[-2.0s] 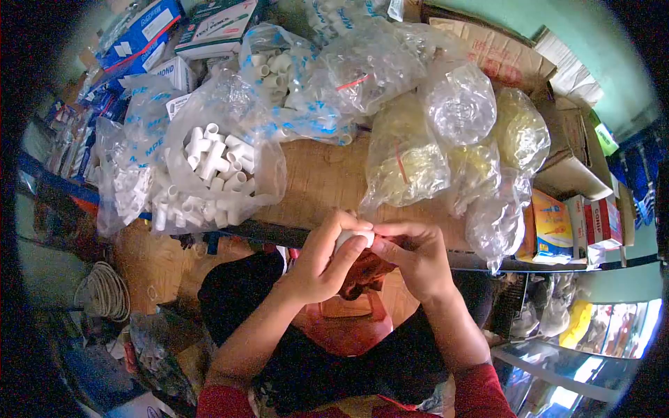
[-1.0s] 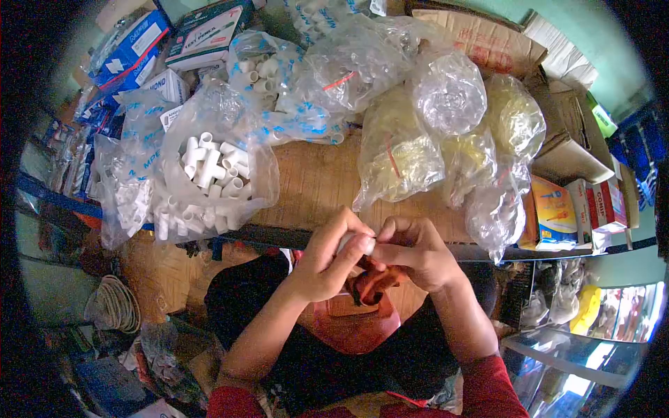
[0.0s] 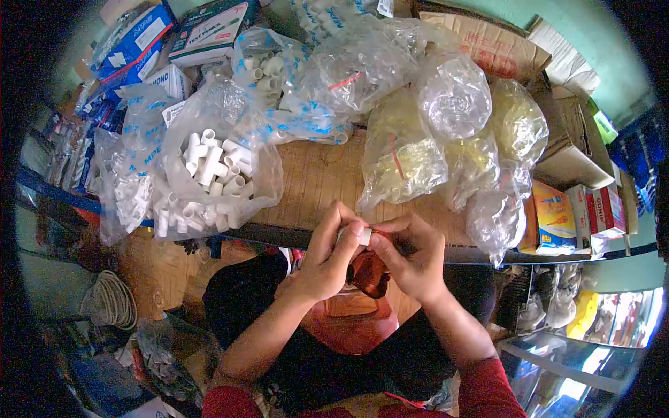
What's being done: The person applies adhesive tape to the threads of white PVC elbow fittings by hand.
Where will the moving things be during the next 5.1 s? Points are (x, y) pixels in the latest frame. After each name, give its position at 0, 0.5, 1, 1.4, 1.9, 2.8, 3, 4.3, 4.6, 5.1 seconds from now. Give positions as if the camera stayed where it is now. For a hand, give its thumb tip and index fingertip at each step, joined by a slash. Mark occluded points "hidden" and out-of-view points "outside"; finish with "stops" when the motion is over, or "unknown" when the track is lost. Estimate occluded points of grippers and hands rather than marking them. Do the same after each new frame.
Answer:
white PVC elbow fitting: (358, 235) (357, 232) (360, 240) (354, 236) (369, 236) (277, 214) (241, 186) hidden hidden hidden
white PVC elbow fitting: hidden hidden hidden hidden hidden hidden hidden (261, 46) (362, 151) (361, 209)
orange-red cloth rag: (369, 270) (368, 260) (376, 274) (359, 265) (384, 272) (391, 268) (386, 273) (379, 261) (442, 253) (395, 250)
left hand: (358, 224)/(360, 228) (349, 220)/(356, 227) (368, 234)/(368, 234) (346, 221)/(354, 228) (379, 256)/(378, 218) (290, 207)/(302, 219) (263, 183)/(258, 163) (255, 38)/(249, 29) (357, 164)/(342, 122) (355, 220)/(359, 199)
right hand: (372, 240)/(377, 230) (377, 237)/(373, 226) (378, 249)/(383, 247) (373, 251)/(370, 232) (391, 229)/(383, 217) (403, 227)/(408, 217) (383, 245)/(388, 238) (385, 255)/(390, 241) (441, 207)/(451, 199) (380, 229)/(382, 213)

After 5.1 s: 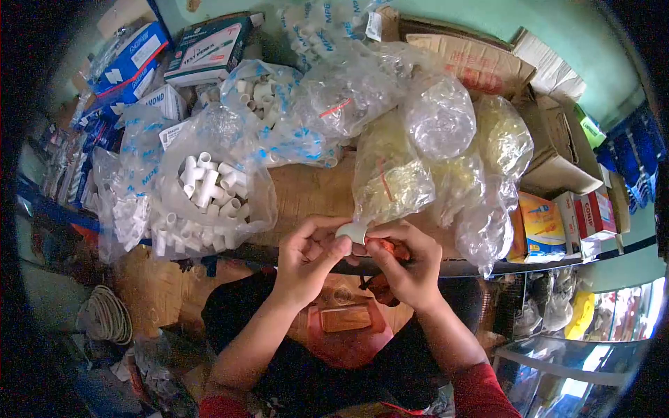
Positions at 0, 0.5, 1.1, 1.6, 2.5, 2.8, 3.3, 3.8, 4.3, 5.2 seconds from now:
white PVC elbow fitting: (352, 231) (346, 229) (347, 231) (355, 235) (352, 248) (350, 239) (355, 255) (349, 233) (349, 243) (332, 228)
orange-red cloth rag: (385, 268) (377, 272) (375, 276) (373, 277) (364, 284) (362, 277) (362, 283) (358, 273) (360, 276) (363, 269)
left hand: (346, 242)/(349, 221) (350, 240)/(343, 220) (346, 239)/(344, 220) (354, 244)/(350, 224) (353, 257)/(351, 244) (351, 246)/(347, 233) (356, 260)/(353, 249) (347, 238)/(347, 228) (346, 250)/(344, 240) (324, 223)/(330, 221)
right hand: (370, 248)/(372, 234) (371, 248)/(373, 238) (373, 251)/(367, 238) (375, 244)/(377, 239) (369, 253)/(366, 247) (369, 245)/(369, 241) (364, 261)/(363, 251) (370, 248)/(374, 233) (364, 251)/(370, 244) (383, 244)/(388, 223)

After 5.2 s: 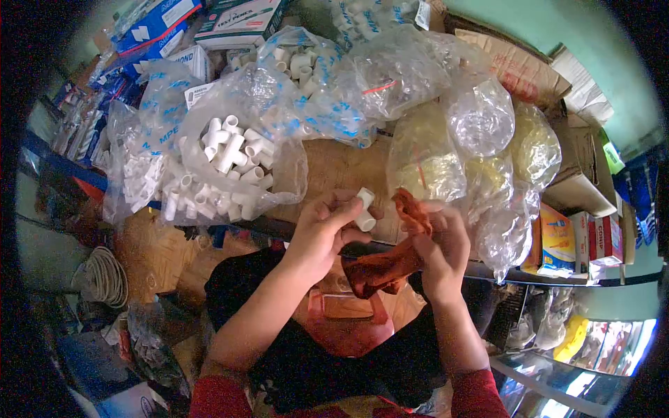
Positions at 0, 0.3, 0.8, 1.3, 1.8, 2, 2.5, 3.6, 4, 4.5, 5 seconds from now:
white PVC elbow fitting: (363, 210) (368, 211) (384, 220) (379, 220) (390, 224) (383, 224) (384, 225) (385, 229) (383, 226) (378, 220) (383, 230)
left hand: (356, 203)/(361, 203) (362, 207)/(366, 190) (388, 233)/(374, 203) (375, 229)/(373, 203) (387, 230)/(387, 209) (380, 236)/(377, 215) (382, 234)/(377, 218) (380, 239)/(373, 228) (383, 234)/(371, 225) (376, 228)/(366, 218) (383, 239)/(370, 228)
right hand: (415, 232)/(422, 212) (393, 240)/(396, 225) (402, 236)/(408, 216) (399, 239)/(400, 231) (395, 241)/(400, 239) (402, 236)/(411, 236) (403, 236)/(405, 232) (402, 235)/(402, 230) (407, 228)/(407, 220) (401, 239)/(397, 232) (404, 243)/(402, 235)

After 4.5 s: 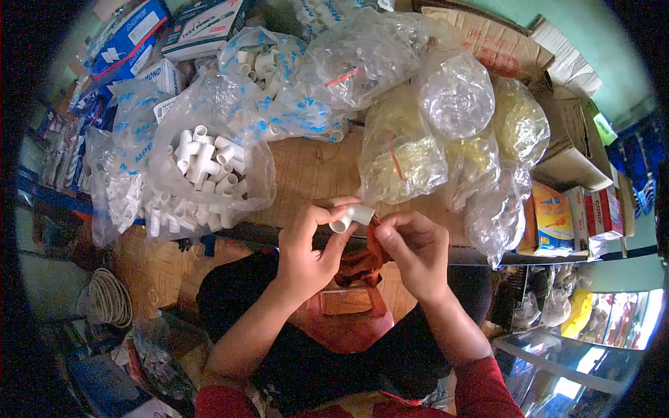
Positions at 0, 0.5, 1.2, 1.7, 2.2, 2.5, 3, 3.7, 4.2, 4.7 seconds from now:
white PVC elbow fitting: (352, 216) (359, 227) (359, 219) (355, 226) (363, 232) (356, 227) (342, 222) (346, 231) (349, 235) (346, 251)
orange-red cloth rag: (363, 259) (369, 261) (378, 260) (367, 263) (374, 270) (372, 277) (376, 262) (375, 259) (381, 278) (370, 280)
left hand: (352, 225)/(339, 216) (360, 236)/(344, 226) (359, 230)/(345, 219) (354, 234)/(343, 224) (362, 241)/(354, 228) (358, 235)/(352, 216) (347, 231)/(345, 213) (359, 244)/(359, 217) (364, 243)/(359, 230) (344, 227)/(342, 263)
right hand: (380, 234)/(375, 227) (383, 238)/(381, 229) (380, 225)/(385, 221) (383, 229)/(382, 219) (383, 232)/(383, 241) (374, 235)/(381, 238) (389, 239)/(390, 216) (367, 248)/(367, 229) (380, 262)/(368, 237) (366, 260)/(366, 248)

